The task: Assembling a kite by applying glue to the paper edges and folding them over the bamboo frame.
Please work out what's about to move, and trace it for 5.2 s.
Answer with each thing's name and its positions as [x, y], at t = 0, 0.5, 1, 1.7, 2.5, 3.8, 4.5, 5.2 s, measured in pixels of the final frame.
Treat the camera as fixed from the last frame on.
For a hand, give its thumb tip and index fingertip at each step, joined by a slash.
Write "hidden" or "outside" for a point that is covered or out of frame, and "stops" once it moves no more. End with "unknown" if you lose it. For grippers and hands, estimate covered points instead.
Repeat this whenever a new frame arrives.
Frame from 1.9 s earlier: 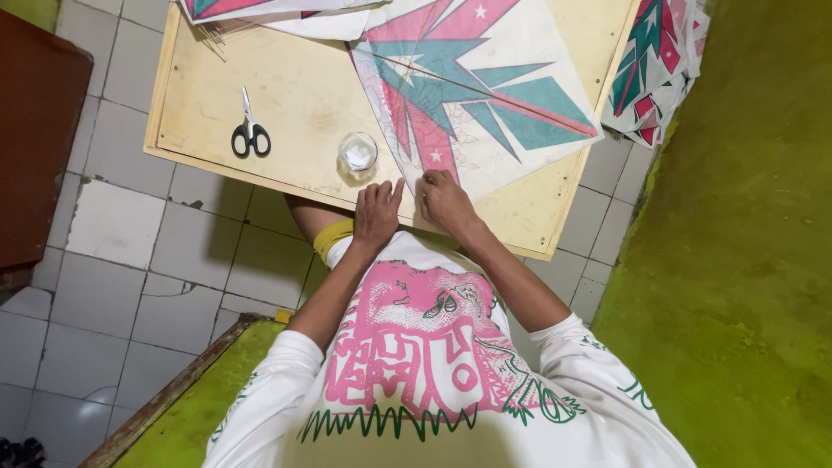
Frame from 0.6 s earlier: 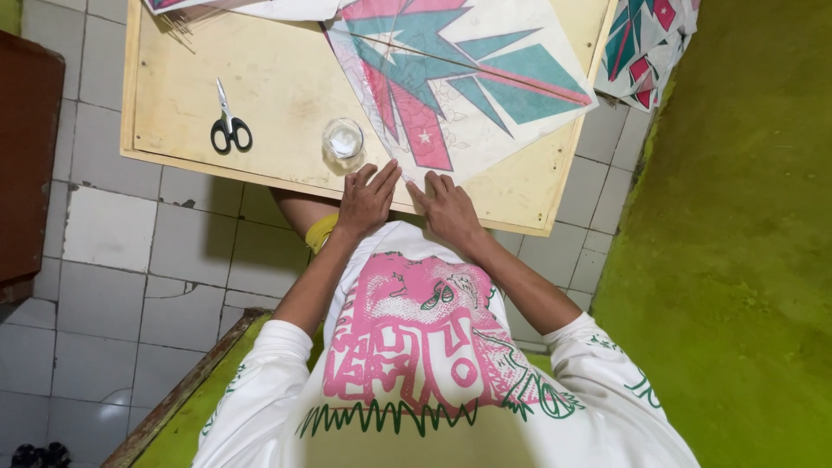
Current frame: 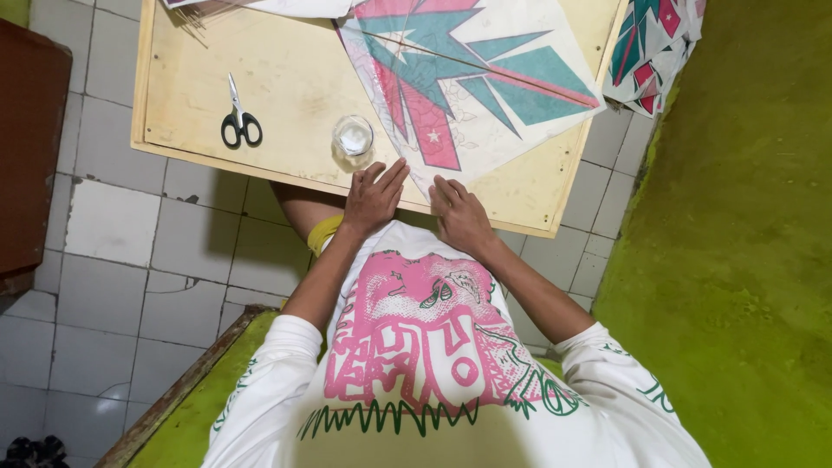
left hand: [402, 185]/[411, 167] [401, 186]/[410, 167] [400, 185]/[409, 168] [399, 185]/[400, 176] [396, 183]/[398, 178] [398, 185]/[408, 165] [400, 187]/[409, 167] [408, 199]/[411, 179]
right hand: [441, 214]/[430, 190] [442, 215]/[430, 194] [419, 174]/[412, 151] [359, 157]/[356, 142] [361, 156]/[342, 138] [448, 208]/[426, 189] [438, 211]/[427, 197] [444, 184]/[430, 173]

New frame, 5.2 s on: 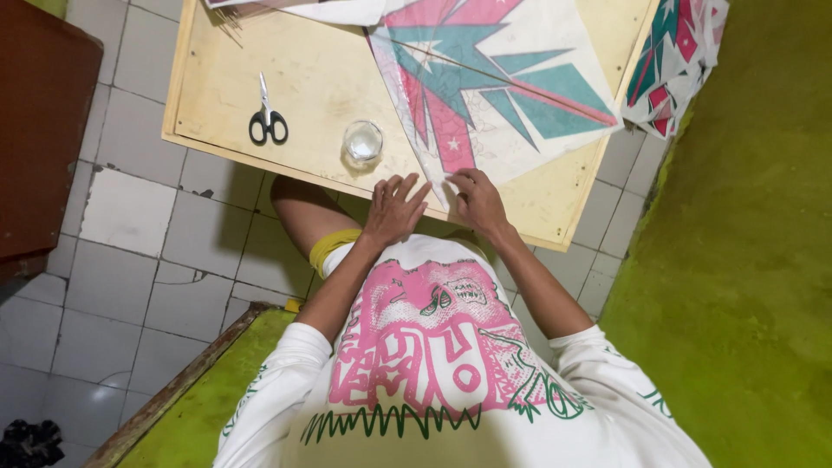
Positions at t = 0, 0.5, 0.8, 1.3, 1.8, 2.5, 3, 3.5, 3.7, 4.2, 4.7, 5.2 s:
right hand: [462, 191]/[448, 180] [449, 174]/[433, 157] [440, 176]/[423, 160] [432, 165]/[421, 158] [436, 174]/[425, 171] [447, 179]/[426, 167] [443, 193]/[427, 185] [444, 206]/[432, 193] [448, 200]/[443, 189] [445, 210]/[440, 197] [442, 206]/[440, 193] [443, 208]/[443, 191]

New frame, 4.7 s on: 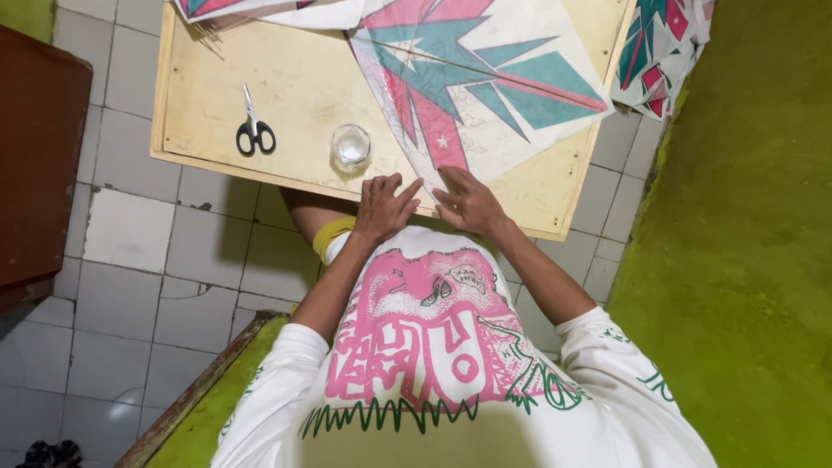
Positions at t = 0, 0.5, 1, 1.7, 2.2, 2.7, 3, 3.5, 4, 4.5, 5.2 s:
pink and teal paper kite with bamboo frame: [477, 72] [477, 72] [477, 72] [480, 69] [479, 73] [508, 88] [536, 93] [542, 93] [544, 91] [537, 94] [537, 94]
left hand: [418, 203]/[423, 180] [418, 205]/[422, 182] [419, 206]/[421, 182] [414, 209]/[412, 195] [352, 233]/[354, 226] [361, 214]/[362, 207] [406, 218]/[408, 215] [448, 172]/[442, 141] [444, 169]/[436, 134] [442, 166]/[430, 134] [436, 169]/[425, 137]
right hand: [434, 205]/[432, 192] [435, 207]/[435, 189] [439, 218]/[437, 205] [416, 143]/[422, 133] [400, 117]/[410, 118] [450, 160]/[459, 161] [507, 180]/[514, 181] [544, 210]/[547, 200] [495, 189]/[501, 169] [432, 134]/[424, 120] [433, 127]/[421, 113]

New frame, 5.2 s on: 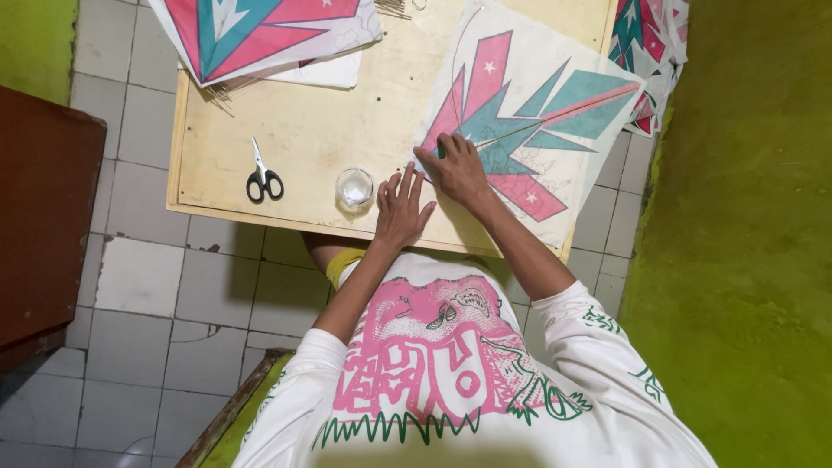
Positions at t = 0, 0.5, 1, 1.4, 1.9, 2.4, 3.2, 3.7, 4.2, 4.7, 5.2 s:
small glass glue jar: [354, 190] [354, 190] [354, 190] [354, 190] [354, 190] [354, 190] [354, 190] [354, 190] [351, 189] [370, 161] [371, 160]
left hand: [434, 203]/[422, 173] [436, 207]/[415, 173] [434, 206]/[415, 183] [435, 207]/[415, 187] [436, 206]/[417, 171] [438, 205]/[414, 169] [433, 176]/[413, 167] [434, 208]/[430, 212] [366, 207]/[314, 168] [381, 179]/[349, 130] [386, 180]/[354, 130]
right hand: [429, 164]/[417, 151] [440, 165]/[415, 146] [425, 170]/[408, 157] [433, 171]/[416, 156] [433, 170]/[422, 158] [433, 169]/[428, 163] [439, 169]/[433, 163] [468, 177]/[482, 147] [478, 175]/[481, 164] [415, 196]/[435, 164] [413, 195]/[435, 162]

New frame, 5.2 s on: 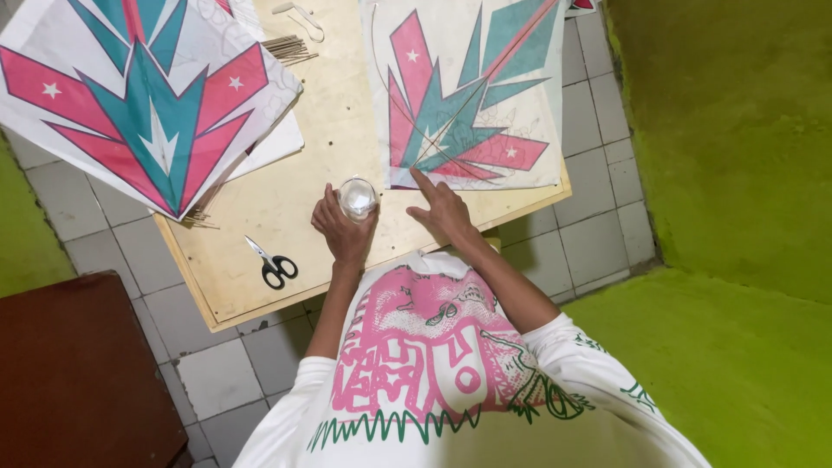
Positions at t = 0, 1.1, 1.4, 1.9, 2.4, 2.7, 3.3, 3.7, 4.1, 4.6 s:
left hand: [378, 208]/[328, 184] [435, 212]/[428, 180] [432, 211]/[428, 183] [441, 216]/[438, 207] [435, 208]/[384, 184] [431, 207]/[388, 183] [432, 203]/[393, 182] [433, 208]/[400, 194] [423, 169]/[412, 174] [414, 157]/[405, 165]
right hand: [409, 210]/[413, 171] [443, 215]/[446, 191] [489, 196]/[491, 184] [508, 186]/[514, 174] [504, 195]/[507, 185] [484, 182]/[486, 175] [453, 162]/[458, 159] [458, 158]/[464, 156] [465, 153]/[470, 151] [427, 181]/[426, 154]

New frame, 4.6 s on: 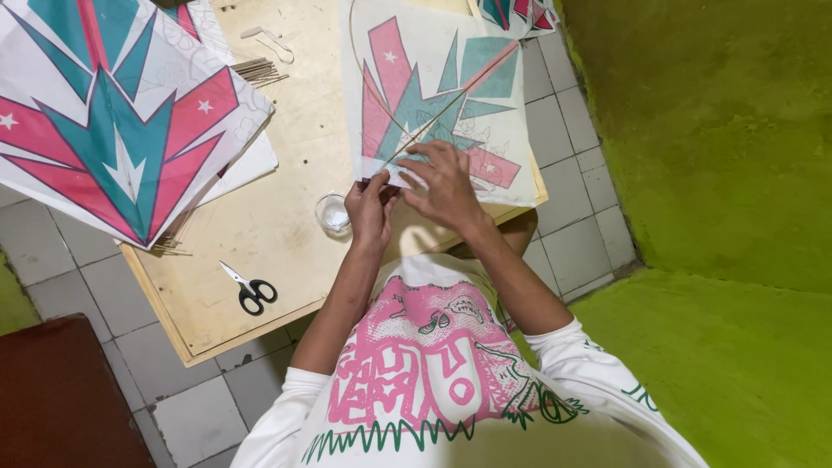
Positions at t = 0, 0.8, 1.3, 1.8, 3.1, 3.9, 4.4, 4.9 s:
pink and teal paper kite with bamboo frame: [449, 107] [437, 46] [530, 34] [589, 26] [364, 130] [359, 130] stops
small glass glue jar: [334, 214] [334, 214] [334, 214] [339, 214] [267, 248] stops
left hand: [389, 169]/[381, 178] [383, 184]/[348, 158] [371, 220]/[321, 179] [357, 227]/[315, 191] [381, 263]/[380, 253] [384, 261]/[384, 253] [383, 261]/[385, 254] [390, 258]/[387, 253]
right hand: [404, 191]/[400, 164] [456, 64]/[456, 57] unknown

